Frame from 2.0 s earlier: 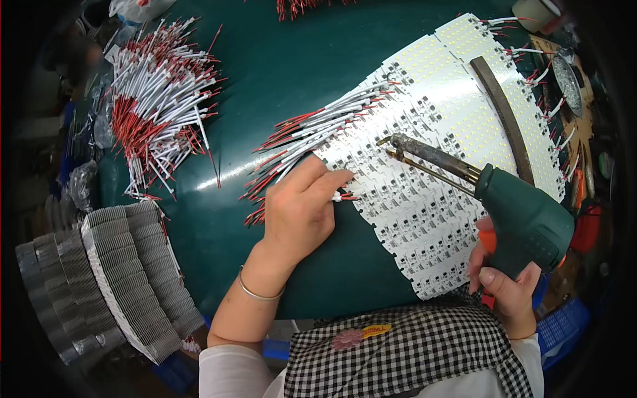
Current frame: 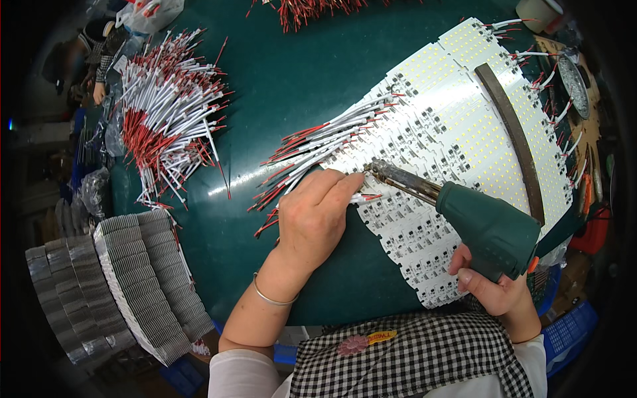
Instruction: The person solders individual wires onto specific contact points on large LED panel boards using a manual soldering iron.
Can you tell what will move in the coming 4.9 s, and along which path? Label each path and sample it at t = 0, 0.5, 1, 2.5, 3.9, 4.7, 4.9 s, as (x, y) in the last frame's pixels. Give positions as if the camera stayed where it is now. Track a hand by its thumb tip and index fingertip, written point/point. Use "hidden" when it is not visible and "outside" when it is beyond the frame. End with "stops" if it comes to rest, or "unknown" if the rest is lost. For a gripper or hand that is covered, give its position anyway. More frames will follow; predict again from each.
green soldering gun: (478, 219) (511, 214) (494, 233) (539, 210) (498, 218) (483, 219) (514, 212)
small bunch of white and red wires: hidden (360, 199) (354, 198) (338, 189) (359, 203) stops
right hand: (464, 274)/(459, 236) (485, 274)/(488, 221) (471, 299)/(473, 250) (509, 277)/(520, 213) (476, 287)/(476, 237) (469, 281)/(470, 237) (482, 278)/(486, 225)

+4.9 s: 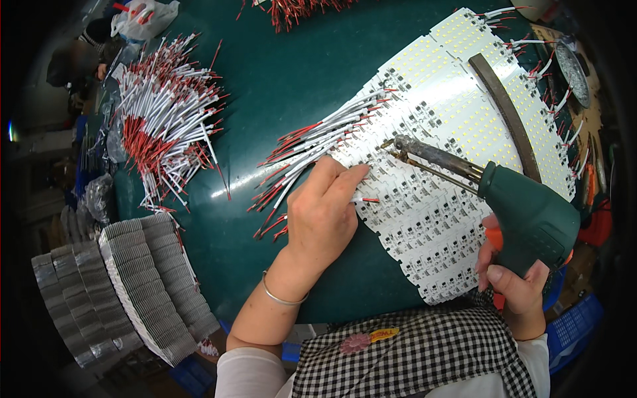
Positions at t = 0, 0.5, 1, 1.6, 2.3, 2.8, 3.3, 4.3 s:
green soldering gun: (516, 205) (502, 224) (489, 224) (550, 205) (524, 214) (505, 209) (488, 208) (505, 217)
small bunch of white and red wires: (357, 199) (355, 197) (360, 198) (356, 187) (347, 161) (350, 162) (351, 162) (363, 162)
left hand: (338, 190)/(364, 167) (334, 190)/(365, 171) (338, 192)/(368, 174) (357, 194)/(370, 175) (350, 176)/(367, 148) (358, 171)/(369, 162) (361, 171)/(368, 160) (358, 175)/(373, 165)
right hand: (484, 274)/(488, 220) (480, 288)/(483, 237) (470, 284)/(472, 249) (517, 270)/(529, 206) (498, 283)/(505, 222) (485, 279)/(486, 228) (478, 267)/(474, 226) (483, 282)/(485, 232)

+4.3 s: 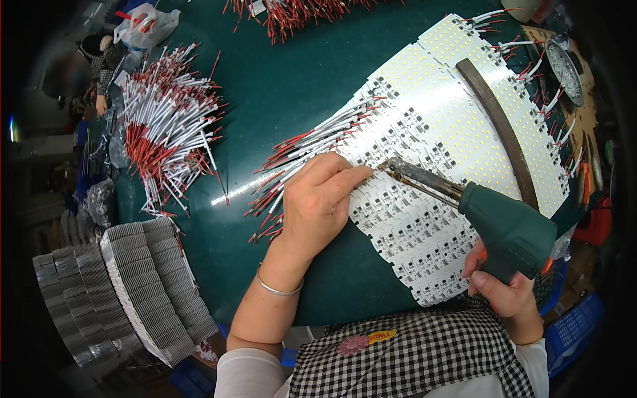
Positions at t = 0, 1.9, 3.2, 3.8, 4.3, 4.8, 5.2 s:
green soldering gun: (496, 218) hidden (572, 191) (529, 217) (495, 208) (489, 205) (523, 201)
handful of white and red wires: hidden (165, 127) (176, 199) (362, 199) stops
left hand: (349, 180)/(363, 170) (200, 134)/(167, 114) (190, 176)/(187, 169) (353, 186)/(370, 162) stops

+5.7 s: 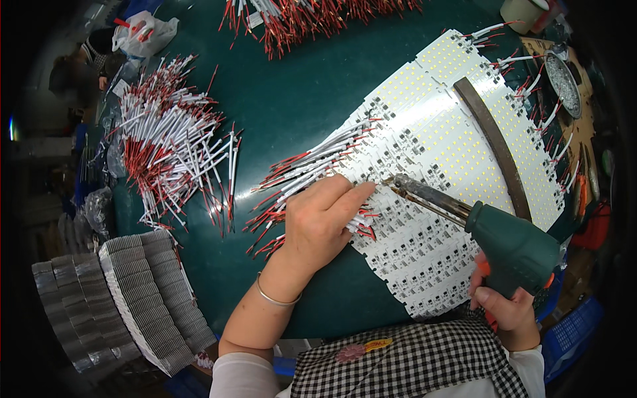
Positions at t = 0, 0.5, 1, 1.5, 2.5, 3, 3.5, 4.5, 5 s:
green soldering gun: (502, 237) (492, 237) (532, 225) (539, 219) (511, 221) (496, 219) (490, 220) (499, 233) (495, 234)
handful of white and red wires: (355, 223) (361, 225) (357, 223) (348, 195) (371, 205) (373, 208) (375, 209) (367, 217) (366, 216)
left hand: (347, 206)/(367, 187) (352, 206)/(369, 188) (347, 207)/(368, 185) (355, 182)/(360, 180) (354, 194)/(371, 173) (348, 200)/(370, 172) (357, 194)/(371, 173) (354, 200)/(377, 180) (354, 199)/(376, 181)
right hand: (475, 301)/(481, 251) (470, 293)/(474, 248) (499, 287)/(509, 228) (509, 281)/(519, 220) (485, 287)/(490, 233) (476, 274)/(474, 251) (472, 277)/(471, 252) (479, 286)/(477, 270) (478, 288)/(478, 258)

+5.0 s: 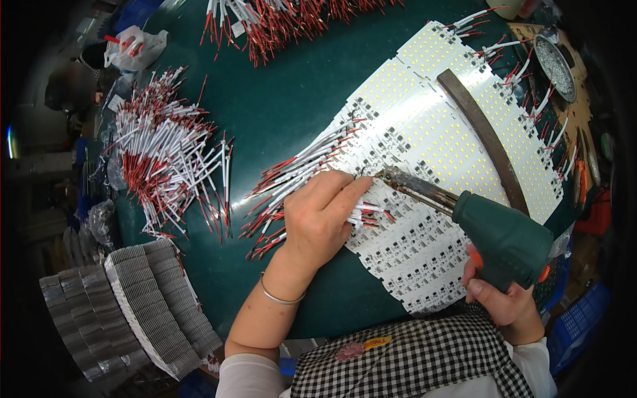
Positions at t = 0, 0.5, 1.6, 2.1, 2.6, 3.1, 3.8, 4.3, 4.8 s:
green soldering gun: (491, 227) (528, 216) (529, 205) (513, 204) (500, 205) (494, 205) (511, 221) (495, 224) (527, 215)
handful of white and red wires: (357, 216) (356, 215) (359, 197) (365, 200) (367, 202) (368, 202) (360, 206) (367, 208) (369, 208)
left hand: (345, 199)/(365, 180) (341, 200)/(363, 179) (341, 190)/(361, 162) (348, 190)/(364, 165) (347, 197)/(365, 164) (348, 197)/(364, 164) (346, 194)/(370, 170) stops
right hand: (475, 283)/(474, 252) (492, 281)/(498, 225) (500, 273)/(501, 214) (491, 272)/(492, 213) (484, 273)/(481, 218) (478, 270)/(480, 221) (488, 285)/(492, 231) (477, 282)/(477, 234) (493, 277)/(495, 228)

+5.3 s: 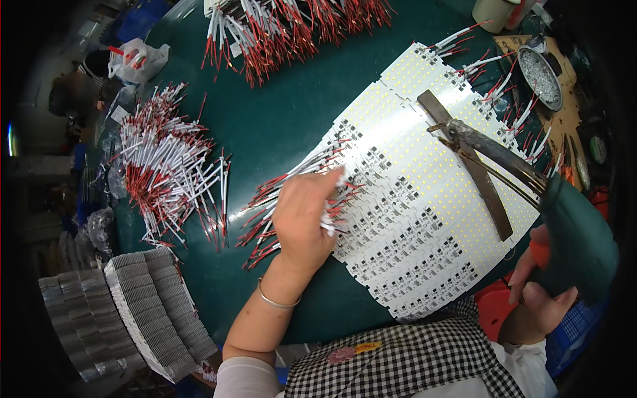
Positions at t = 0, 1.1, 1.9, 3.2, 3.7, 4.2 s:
green soldering gun: (567, 219) (508, 214) (490, 216) (500, 228) (482, 232) (529, 217)
handful of white and red wires: (333, 207) (357, 211) (361, 217) (354, 214) (361, 215) (363, 215)
left hand: (325, 199)/(340, 165) (340, 199)/(358, 174) (345, 207)/(358, 172) (340, 207)/(363, 182) stops
right hand: (526, 286)/(541, 225) (480, 279)/(488, 223) (472, 283)/(470, 229) (477, 289)/(483, 235) (466, 285)/(465, 244) (492, 278)/(502, 226)

